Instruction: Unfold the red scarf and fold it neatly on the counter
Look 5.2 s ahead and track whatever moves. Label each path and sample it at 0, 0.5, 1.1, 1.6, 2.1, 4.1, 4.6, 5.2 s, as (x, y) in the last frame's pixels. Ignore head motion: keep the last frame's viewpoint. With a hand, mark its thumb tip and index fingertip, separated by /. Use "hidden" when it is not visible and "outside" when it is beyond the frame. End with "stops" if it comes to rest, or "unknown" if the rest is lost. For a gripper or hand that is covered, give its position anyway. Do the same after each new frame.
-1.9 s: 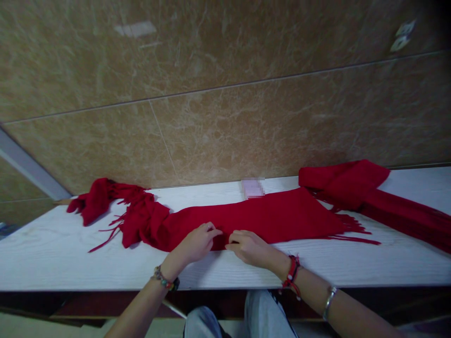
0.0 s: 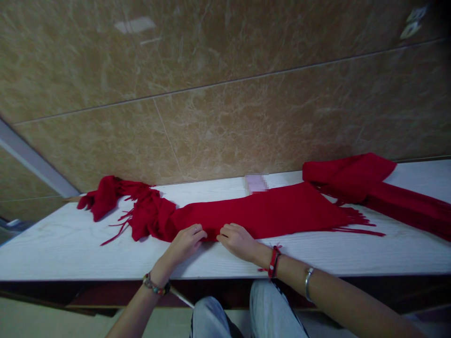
red fringed scarf: (229, 214) (231, 215) (231, 216) (228, 213) (225, 219) (216, 224) (212, 222) (215, 220)
left hand: (199, 239)/(206, 239) (204, 240)/(218, 240) (213, 234)/(220, 223) (200, 240)/(204, 226) (213, 226)/(214, 214) (157, 195)/(154, 193) (122, 208)/(121, 195) (181, 243)/(189, 229)
right hand: (221, 239)/(222, 242) (223, 246)/(221, 247) (223, 246)/(222, 247) (224, 239)/(218, 230) (228, 228)/(227, 213) (212, 239)/(208, 223) stops

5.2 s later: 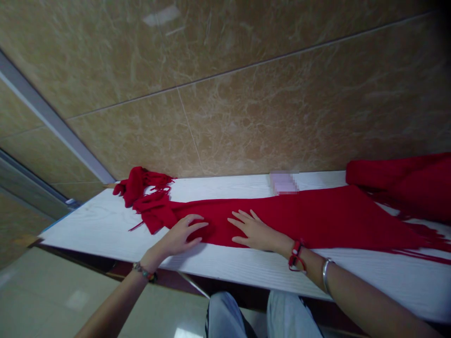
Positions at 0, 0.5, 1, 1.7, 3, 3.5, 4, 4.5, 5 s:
red fringed scarf: (236, 218) (241, 213) (243, 213) (246, 215) (246, 213) (244, 216) (244, 216) (243, 215) (240, 216)
left hand: (200, 237)/(208, 224) (210, 235)/(222, 231) (215, 234)/(217, 238) (216, 230)/(227, 223) (218, 238)/(224, 241) (219, 235)/(233, 234) (224, 224)/(233, 218) (226, 214)/(227, 202) (225, 214)/(227, 202)
right hand: (232, 240)/(227, 220) (236, 248)/(232, 242) (236, 238)/(236, 242) (243, 246)/(240, 248) (237, 242)/(236, 244) (240, 248)/(237, 249) (241, 248)/(239, 249) (242, 247)/(238, 249) (234, 238)/(231, 217)

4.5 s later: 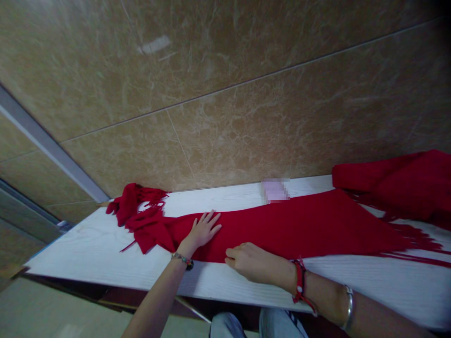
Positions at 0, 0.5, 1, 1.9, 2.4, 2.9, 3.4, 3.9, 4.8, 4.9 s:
red fringed scarf: (236, 229) (233, 230) (232, 236) (234, 229) (243, 220) (284, 213) (313, 220) (314, 219) (278, 220) (276, 220)
left hand: (220, 228)/(220, 216) (219, 229)/(221, 216) (220, 229)/(220, 217) (221, 213)/(222, 212) (229, 191)/(230, 187) (294, 160)/(299, 157) (334, 182)/(337, 181) (330, 181)/(335, 176) (249, 228)/(257, 216) (241, 226)/(251, 219)
right hand: (235, 264)/(232, 266) (227, 254)/(224, 232) (244, 256)/(239, 235) (226, 259)/(227, 261) (243, 241)/(241, 242) (364, 210)/(343, 204) (408, 236)/(384, 227) (414, 229)/(387, 220) (326, 240)/(315, 236) (330, 240)/(314, 235)

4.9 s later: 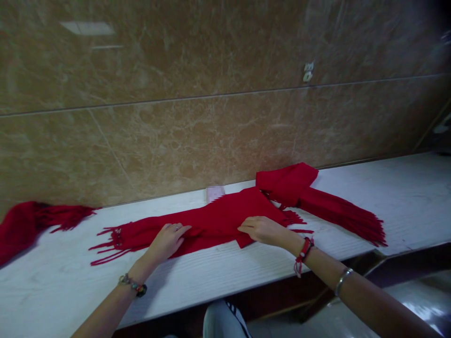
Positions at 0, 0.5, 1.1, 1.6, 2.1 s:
left hand: (181, 236)/(191, 227) (181, 247)/(186, 235) (211, 245)/(212, 231) (183, 238)/(193, 233) (152, 238)/(163, 231)
right hand: (247, 233)/(237, 231) (246, 232)/(237, 230) (237, 226)/(234, 225) (236, 227)/(233, 225) (240, 228)/(239, 231)

